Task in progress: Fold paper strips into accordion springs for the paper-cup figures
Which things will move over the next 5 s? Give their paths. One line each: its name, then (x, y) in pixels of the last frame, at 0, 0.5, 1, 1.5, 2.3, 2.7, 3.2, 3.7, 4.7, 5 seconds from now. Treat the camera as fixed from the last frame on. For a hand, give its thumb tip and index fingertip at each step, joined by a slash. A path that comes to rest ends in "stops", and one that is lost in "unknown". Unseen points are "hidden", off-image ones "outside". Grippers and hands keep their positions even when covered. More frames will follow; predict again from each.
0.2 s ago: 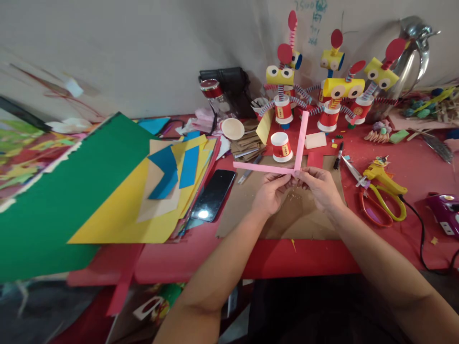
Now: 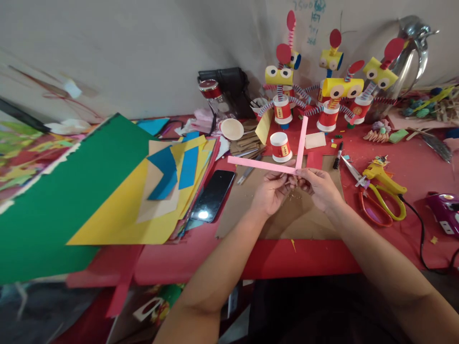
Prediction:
left hand: (291, 175)/(291, 167) (293, 175)/(292, 173) (294, 173)/(293, 175) (296, 171)/(296, 176) (290, 168)/(289, 169) (295, 173)/(293, 170) (295, 173)/(295, 168) (296, 175)/(292, 173) (298, 178)/(294, 177) (296, 175)/(292, 172)

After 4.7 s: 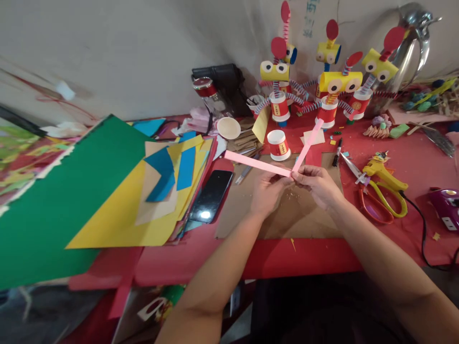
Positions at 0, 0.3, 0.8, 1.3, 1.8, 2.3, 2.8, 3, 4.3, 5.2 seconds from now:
left hand: (296, 177)/(292, 176) (294, 174)/(290, 171) (295, 173)/(290, 168) (296, 174)/(293, 169) (292, 172)/(292, 170) (291, 172)/(288, 168) (289, 172)/(286, 169) (292, 172)/(288, 169) (292, 176)/(285, 169) (290, 169)/(287, 170)
right hand: (288, 175)/(293, 179) (289, 173)/(292, 169) (291, 170)/(291, 170) (293, 168)/(290, 171) (293, 168)/(291, 172) (290, 171)/(290, 177) (289, 172)/(287, 171) (290, 170)/(289, 170) (287, 176)/(289, 174) (290, 172)/(287, 174)

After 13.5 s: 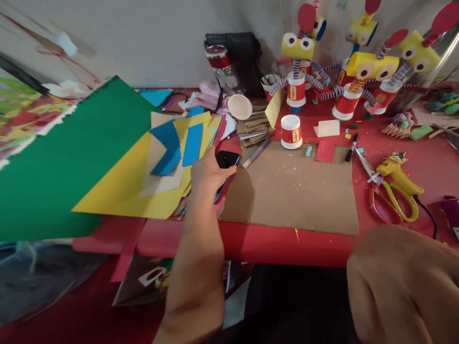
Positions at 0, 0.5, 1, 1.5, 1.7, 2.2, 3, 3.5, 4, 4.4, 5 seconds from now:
black smartphone: (224, 169) (215, 177) (215, 177) (221, 169) (223, 168) (216, 177) stops
left hand: (234, 167)/(212, 146) (306, 161)/(308, 155) (273, 165)/(276, 153) (233, 172)/(221, 155) (237, 171)/(225, 147) (311, 160)/(310, 158) (312, 166)/(312, 165) (311, 164)/(309, 166) (309, 159)/(310, 166) (304, 157)/(306, 163) (304, 160)/(306, 161)

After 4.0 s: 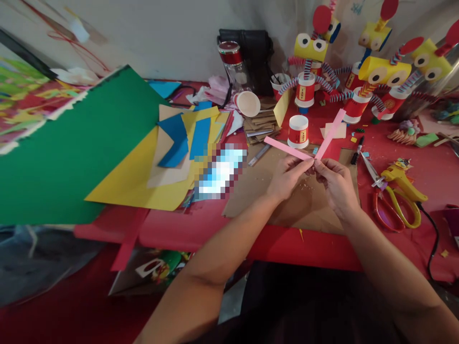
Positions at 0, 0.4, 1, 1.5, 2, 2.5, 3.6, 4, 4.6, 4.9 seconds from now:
left hand: (316, 159)/(317, 166) (311, 158)/(312, 163) (311, 160)/(313, 162) (313, 161)/(310, 160) (315, 161)/(314, 158) (315, 158)/(314, 154) (309, 157)/(307, 157) (317, 161)/(314, 156) stops
right hand: (314, 160)/(314, 171) (311, 162)/(308, 164) (316, 158)/(314, 163) (314, 160)/(313, 164) (313, 164)/(313, 162) (311, 162)/(307, 160) (319, 155)/(316, 162) (316, 159)/(311, 165) (316, 161)/(314, 162) (316, 158)/(314, 159)

